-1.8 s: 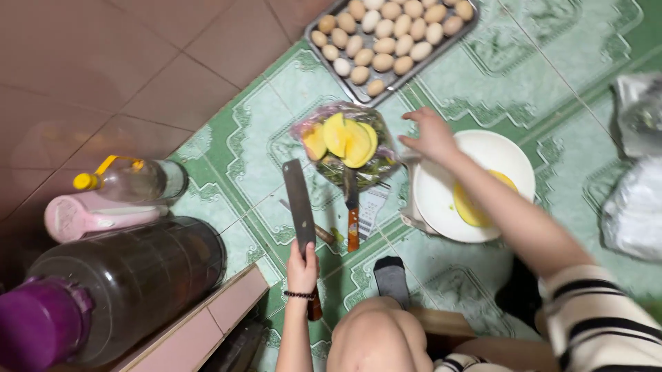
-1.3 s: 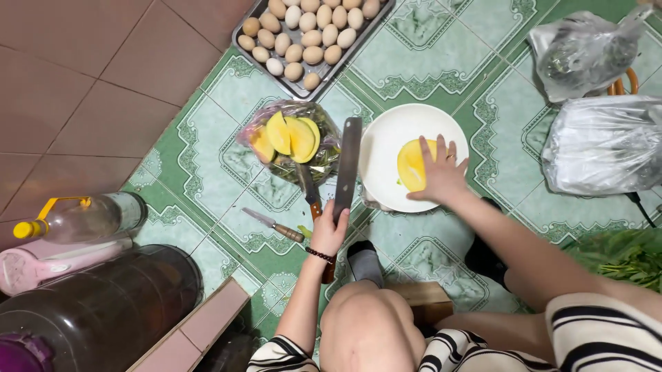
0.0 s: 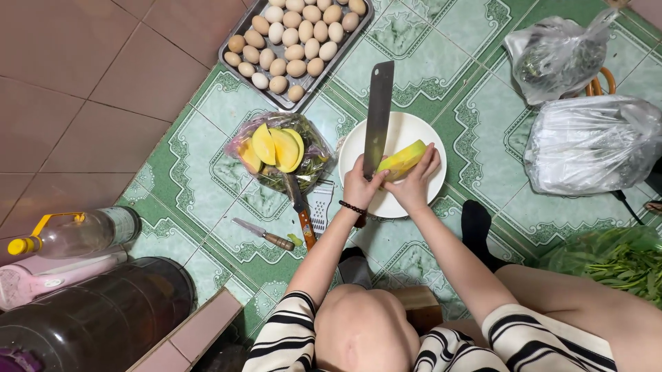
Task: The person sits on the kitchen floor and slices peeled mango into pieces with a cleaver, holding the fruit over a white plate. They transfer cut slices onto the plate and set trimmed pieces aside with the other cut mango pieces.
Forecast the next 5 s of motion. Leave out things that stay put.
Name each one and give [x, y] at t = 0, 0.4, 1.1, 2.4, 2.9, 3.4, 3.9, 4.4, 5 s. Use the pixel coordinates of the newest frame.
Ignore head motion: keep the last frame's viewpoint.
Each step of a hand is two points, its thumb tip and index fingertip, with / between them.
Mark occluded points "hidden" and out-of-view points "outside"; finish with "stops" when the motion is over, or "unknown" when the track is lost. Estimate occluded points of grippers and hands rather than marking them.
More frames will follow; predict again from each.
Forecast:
cleaver with wooden handle: [375, 134] [374, 162] [370, 193] [367, 167] [357, 186] [356, 184] [351, 194] [343, 212] [254, 245]
large peeled mango: [402, 161] [399, 165] [388, 165] [373, 161] [378, 163] [378, 163] [383, 167] [389, 172] [392, 151]
left hand: [387, 171]/[376, 155] [367, 184]/[366, 167] [342, 238]/[345, 216] [349, 197]/[348, 192] [339, 216]/[338, 210] [338, 208]/[339, 203] [329, 227]/[330, 214] [318, 257]/[318, 239] [260, 272]/[257, 262]
right hand: [380, 174]/[436, 143] [408, 161]/[426, 149] [410, 162]/[417, 159] [386, 158]/[405, 158] [384, 156]/[407, 156] [384, 157]/[408, 158] [388, 157]/[409, 156] [411, 155]/[412, 157] [393, 131]/[406, 114]

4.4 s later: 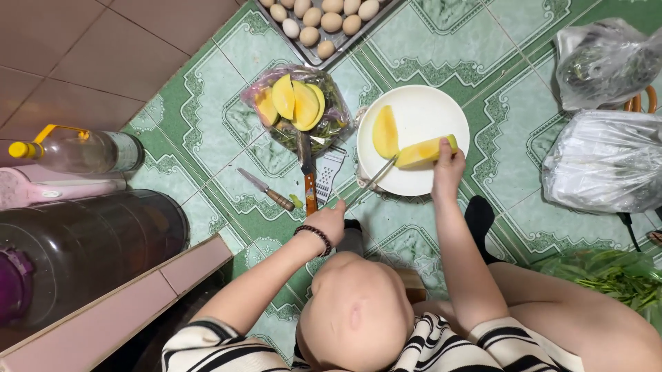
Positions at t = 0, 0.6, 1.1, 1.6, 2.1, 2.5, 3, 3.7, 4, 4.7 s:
cleaver with wooden handle: [370, 183] [277, 198] [251, 204] [277, 185] [314, 175] [307, 173] [307, 173] [307, 173] [307, 173] [293, 193]
large peeled mango: [425, 152] [433, 130] [446, 116] [446, 116] [446, 116] [446, 116] [446, 116] [461, 119] [453, 123] [439, 137]
green-edged mango wedge: [385, 132] [385, 132] [398, 120] [401, 113] [401, 113] [384, 130] [271, 127] [271, 99] [260, 108] [260, 108]
left hand: [335, 224]/[338, 207] [278, 226]/[275, 217] [261, 228]/[259, 221] [291, 210]/[285, 199] [312, 210]/[303, 186] [355, 161]/[342, 142] [281, 134]/[267, 130] [268, 101]/[262, 104] [286, 166]/[270, 155] [297, 225]/[288, 200]
right hand: [447, 141]/[446, 144] [433, 114]/[450, 99] [389, 144]/[415, 112] [399, 137]/[421, 90] [402, 139]/[423, 96] [390, 144]/[422, 114] [326, 157]/[333, 118] [453, 121]/[478, 100] [439, 121]/[467, 104] [428, 141]/[456, 121]

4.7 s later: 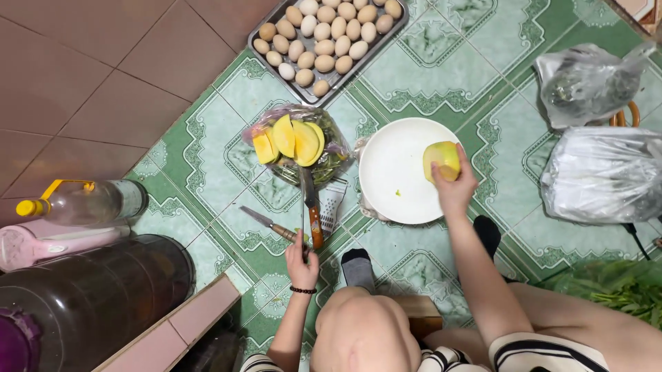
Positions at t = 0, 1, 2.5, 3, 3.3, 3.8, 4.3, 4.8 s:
cleaver with wooden handle: [303, 222] [424, 192] [423, 191] [417, 194] [418, 188] [412, 187] [417, 190] [415, 198]
large peeled mango: [442, 162] [437, 170] [433, 171] [433, 171] [431, 171] [426, 176] [435, 179] [438, 194]
left hand: [308, 253]/[298, 230] [390, 232]/[402, 206] [397, 232]/[391, 228] [400, 233]/[392, 229] [402, 219]/[395, 217] [397, 219]/[391, 215] [400, 218]/[395, 215] [391, 227]/[389, 224]
right hand: [432, 165]/[456, 145] [446, 173]/[446, 165] [436, 173]/[442, 167] [434, 173]/[440, 168] [435, 172]/[439, 169] [424, 174]/[437, 169] [428, 182]/[450, 157] [447, 177]/[468, 163]

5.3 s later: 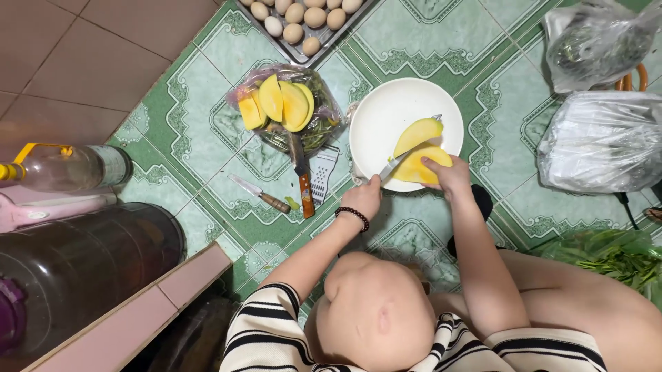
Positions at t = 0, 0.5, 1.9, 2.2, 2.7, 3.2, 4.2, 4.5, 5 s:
cleaver with wooden handle: [394, 163] [369, 182] [413, 210] [404, 203] [404, 206] [409, 193] [398, 209] [405, 207] [404, 210]
large peeled mango: [422, 166] [421, 154] [458, 150] [446, 147] [447, 149] [422, 164] [418, 176] [416, 181] [416, 186]
half-moon mango piece: [417, 135] [392, 132] stops
left hand: [378, 190]/[374, 184] [348, 217]/[343, 214] [373, 236]/[387, 216] [367, 233]/[383, 211] [367, 235]/[385, 212] [372, 226]/[385, 200] [359, 238]/[374, 213] stops
right hand: [425, 158]/[430, 157] [418, 162]/[435, 147] [474, 137]/[450, 139] [464, 141]/[444, 144] [462, 143]/[443, 145] [443, 162]/[431, 156] [437, 171]/[419, 160] [440, 177]/[419, 163] [442, 186]/[420, 166]

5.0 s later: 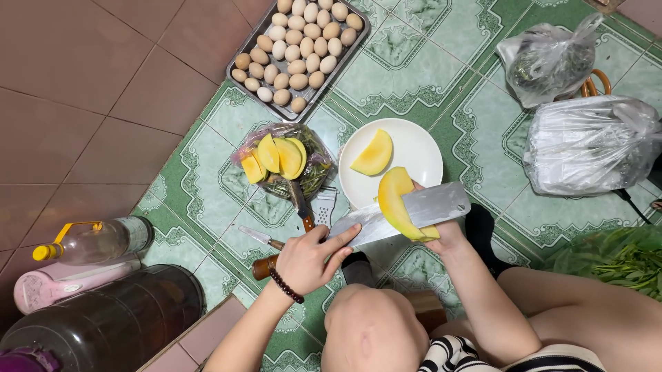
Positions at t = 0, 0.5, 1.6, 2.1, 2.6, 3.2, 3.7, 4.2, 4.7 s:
cleaver with wooden handle: [385, 219] [406, 200] [383, 181] [395, 195] [405, 225] [411, 213] [413, 211] [419, 208] [424, 185]
large peeled mango: [401, 198] [419, 212] [433, 192] [429, 187] [421, 180] [411, 179] [418, 177] [416, 178] [408, 194]
left hand: [350, 249]/[359, 226] [371, 226]/[377, 207] [363, 199]/[370, 204] [367, 230]/[368, 209] [369, 252]/[377, 232] [375, 242]/[381, 220] [378, 240]/[384, 217] [385, 236]/[389, 214] [389, 219]/[392, 196]
right hand: [424, 194]/[402, 179] [424, 198]/[416, 189] [446, 177]/[410, 178] [449, 164]/[411, 164] [430, 164]/[400, 173] [423, 168]/[392, 178] [438, 167]/[400, 171] [435, 169]/[401, 173] [417, 188]/[395, 177]

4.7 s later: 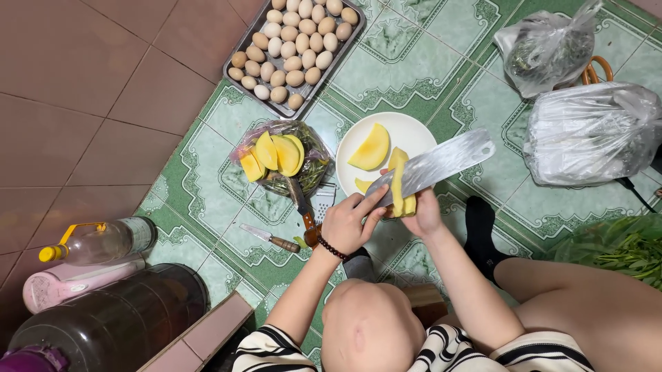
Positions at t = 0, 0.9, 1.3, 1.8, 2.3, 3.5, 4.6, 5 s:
cleaver with wooden handle: [416, 175] [374, 176] [398, 175] [407, 214] [417, 201] [413, 189] [380, 158] [361, 157]
large peeled mango: [401, 185] [415, 187] [427, 181] [428, 170] [421, 167] [426, 172] [394, 199] [404, 182]
narrow mango strip: [397, 183] [384, 193] [378, 198] [388, 225] [399, 213] [397, 211] [376, 166] [403, 158]
small mango sliver: hidden hidden hidden hidden hidden [426, 177] [387, 151] [366, 149]
left hand: [382, 210]/[384, 187] [359, 188]/[367, 196] [368, 209]/[374, 188] [371, 237]/[386, 217] [384, 227]/[395, 205] [384, 219]/[390, 198] [364, 192]/[358, 164] [346, 188]/[339, 162]
right hand: [410, 178]/[389, 168] [428, 175]/[399, 175] [448, 155]/[415, 148] [445, 148]/[407, 154] [439, 153]/[403, 159] [444, 157]/[412, 160] [386, 203]/[379, 188] [394, 198]/[406, 174]

